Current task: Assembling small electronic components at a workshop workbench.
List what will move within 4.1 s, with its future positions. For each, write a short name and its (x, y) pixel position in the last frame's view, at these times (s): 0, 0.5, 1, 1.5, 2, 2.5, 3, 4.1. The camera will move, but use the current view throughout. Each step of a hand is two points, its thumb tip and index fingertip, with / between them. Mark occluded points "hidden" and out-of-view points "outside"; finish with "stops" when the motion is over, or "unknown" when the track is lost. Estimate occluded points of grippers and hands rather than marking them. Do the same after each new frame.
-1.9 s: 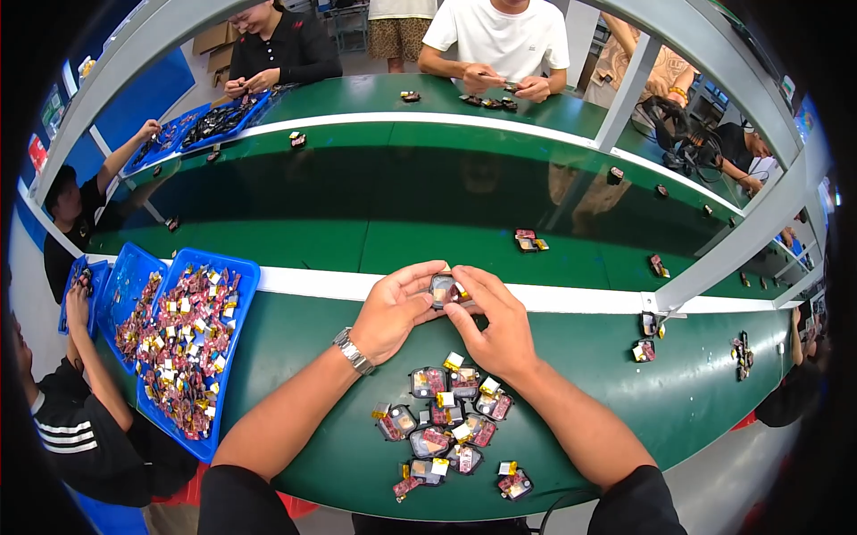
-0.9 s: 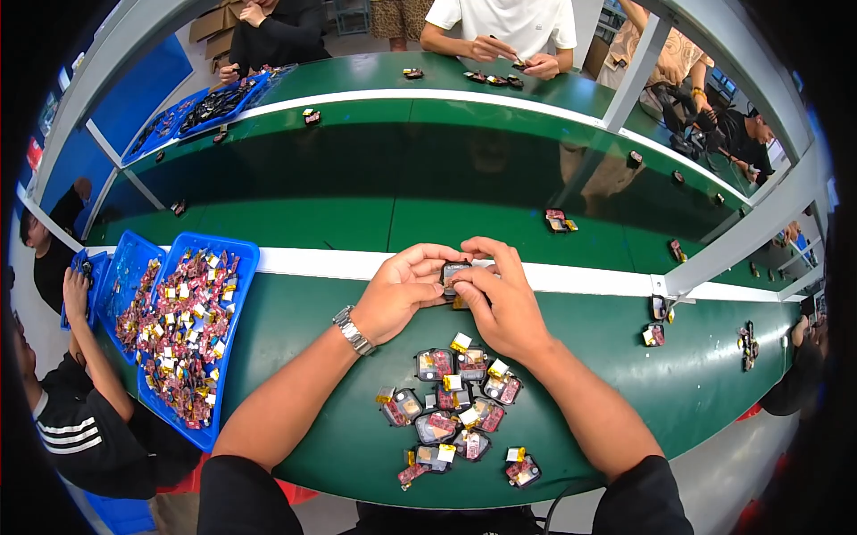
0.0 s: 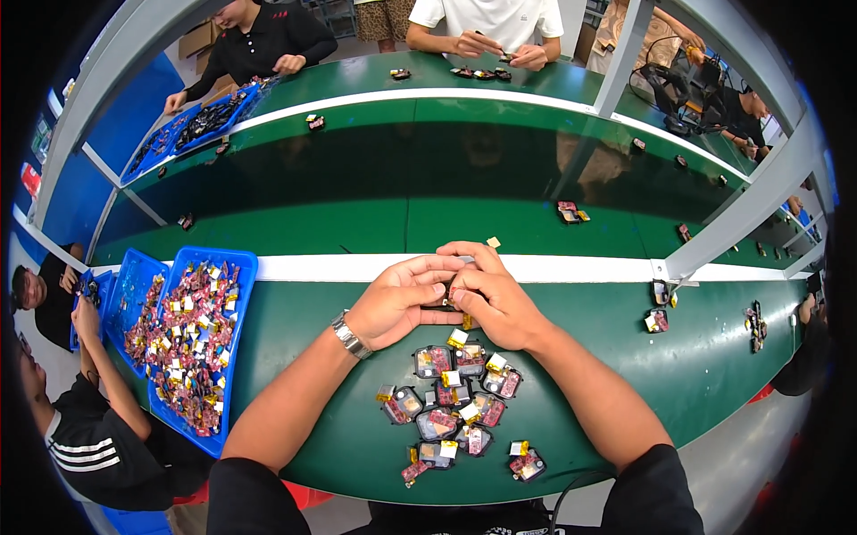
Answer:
black watch case with red circuit board: (450, 293) (455, 277) (456, 271) (457, 272) (460, 272) (452, 270) (446, 273) (444, 279)
left hand: (445, 284)/(462, 265) (445, 284)/(449, 260) (438, 274)/(449, 255) (437, 276)/(445, 257) (429, 275)/(435, 255) (437, 268)/(445, 251) (442, 268)/(450, 251) (445, 269)/(451, 252)
right hand: (458, 295)/(459, 299) (459, 291)/(459, 287) (458, 287)/(454, 274) (453, 290)/(445, 278) (449, 294)/(441, 273) (456, 273)/(457, 264) (458, 280)/(460, 261) (459, 268)/(462, 256)

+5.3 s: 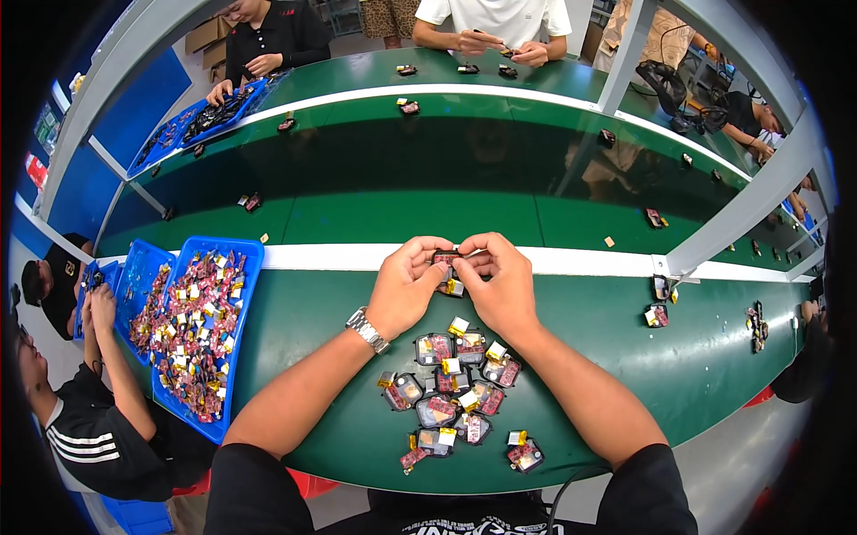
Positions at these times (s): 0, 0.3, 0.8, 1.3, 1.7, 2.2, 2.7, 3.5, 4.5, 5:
black watch case with red circuit board: (446, 263) (439, 264) (484, 209) (607, 224) stops
black watch case with red circuit board: (252, 202) (252, 202) (265, 204) (276, 206) (419, 246) (449, 279) (453, 278) (460, 279) (466, 280) (467, 279)
left hand: (446, 265)/(450, 247) (451, 262)/(455, 244) (270, 190)/(253, 184) (279, 208)/(277, 194) (423, 236)/(428, 221) (450, 275)/(463, 250) (453, 280)/(466, 254) (450, 280)/(461, 257) stops
right hand: (459, 262)/(460, 247) (465, 256)/(464, 242) (515, 200)/(516, 187) (495, 271)/(491, 265) (468, 277)/(470, 251) (473, 285)/(462, 266) (472, 288)/(466, 273) (463, 295)/(464, 287) (457, 295)/(458, 285) (459, 293)/(454, 282)

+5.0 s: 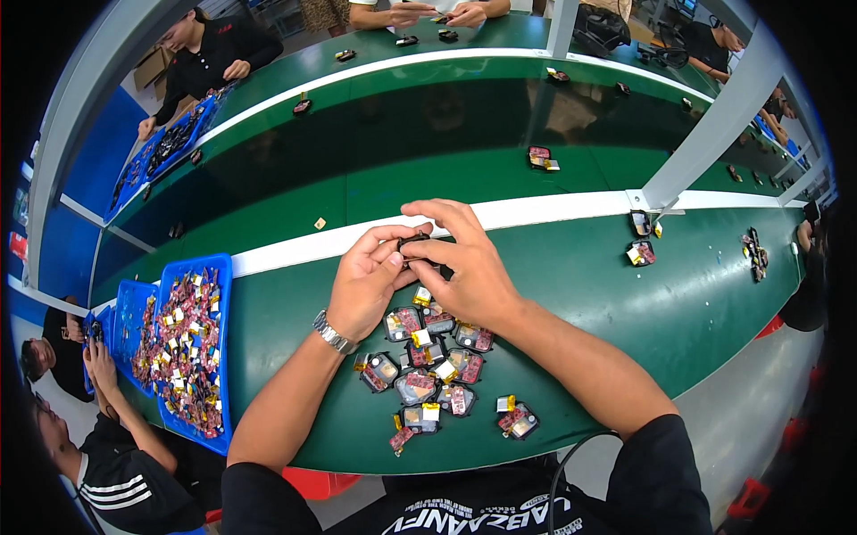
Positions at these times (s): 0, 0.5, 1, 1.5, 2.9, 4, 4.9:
black watch case with red circuit board: (415, 247) (410, 244) (409, 245) (410, 247) (337, 171) (367, 168) (367, 168)
black watch case with red circuit board: (438, 317) (438, 317) (438, 317) (438, 317) (438, 317) (410, 258) (414, 255)
left hand: (402, 252)/(410, 229) (397, 248)/(403, 225) (402, 246)/(410, 224) (407, 246)/(413, 225) (332, 167)/(330, 160) (407, 256)/(408, 221) (405, 259)/(410, 232)
right hand: (419, 263)/(410, 253) (416, 261)/(408, 249) (423, 253)/(418, 240) (426, 252)/(422, 243) (451, 327)/(447, 287) (432, 254)/(415, 236) (424, 249)/(423, 240)

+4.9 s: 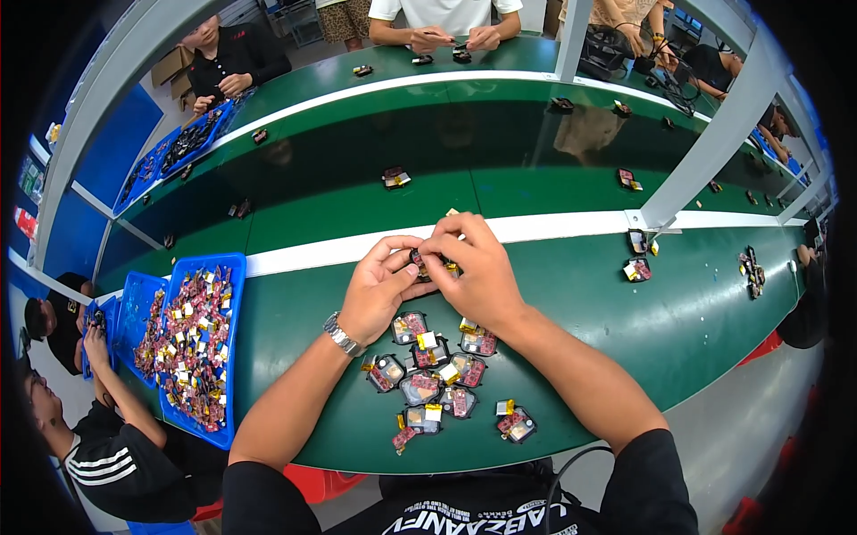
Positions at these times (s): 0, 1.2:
left hand: (415, 267)/(421, 242) (398, 262)/(404, 234)
right hand: (433, 258)/(433, 250) (424, 276)/(416, 250)

